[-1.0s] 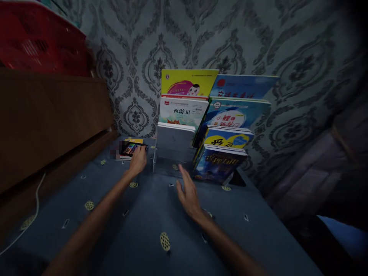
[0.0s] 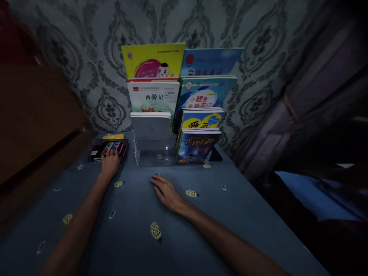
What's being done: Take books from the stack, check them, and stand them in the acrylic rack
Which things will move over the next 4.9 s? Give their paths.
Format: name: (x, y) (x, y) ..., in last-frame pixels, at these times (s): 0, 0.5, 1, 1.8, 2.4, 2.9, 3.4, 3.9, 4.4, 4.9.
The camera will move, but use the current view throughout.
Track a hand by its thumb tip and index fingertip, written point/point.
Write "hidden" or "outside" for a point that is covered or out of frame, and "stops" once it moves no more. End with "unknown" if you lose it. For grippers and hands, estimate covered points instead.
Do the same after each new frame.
black book with red trim and colorful pictures: (108, 150) (109, 152) (106, 167) (152, 214) (157, 213) (154, 211) (154, 208) stops
left hand: (120, 157)/(117, 152) (118, 160)/(117, 155) (112, 179)/(114, 170) (132, 248)/(149, 232) (136, 244)/(154, 227) (129, 239)/(150, 223) (137, 197)/(145, 185) (123, 262)/(141, 242) (149, 219)/(157, 206) (169, 209)/(172, 200)
right hand: (155, 188)/(149, 180) (155, 188)/(149, 182) (154, 187)/(148, 182) (138, 209)/(130, 203) (137, 195)/(138, 180) (165, 194)/(161, 181) (166, 195)/(161, 181) (166, 196)/(161, 181) (170, 186)/(162, 176) (171, 184)/(165, 174)

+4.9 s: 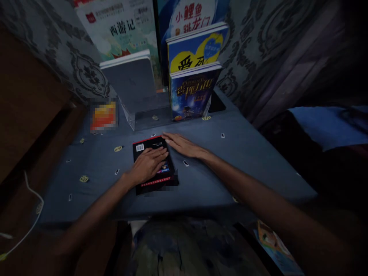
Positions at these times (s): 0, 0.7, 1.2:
left hand: (164, 162)/(168, 155) (161, 191)/(178, 184) (158, 185)/(172, 177)
right hand: (164, 141)/(159, 134) (164, 150)/(157, 141) (166, 163)/(157, 153)

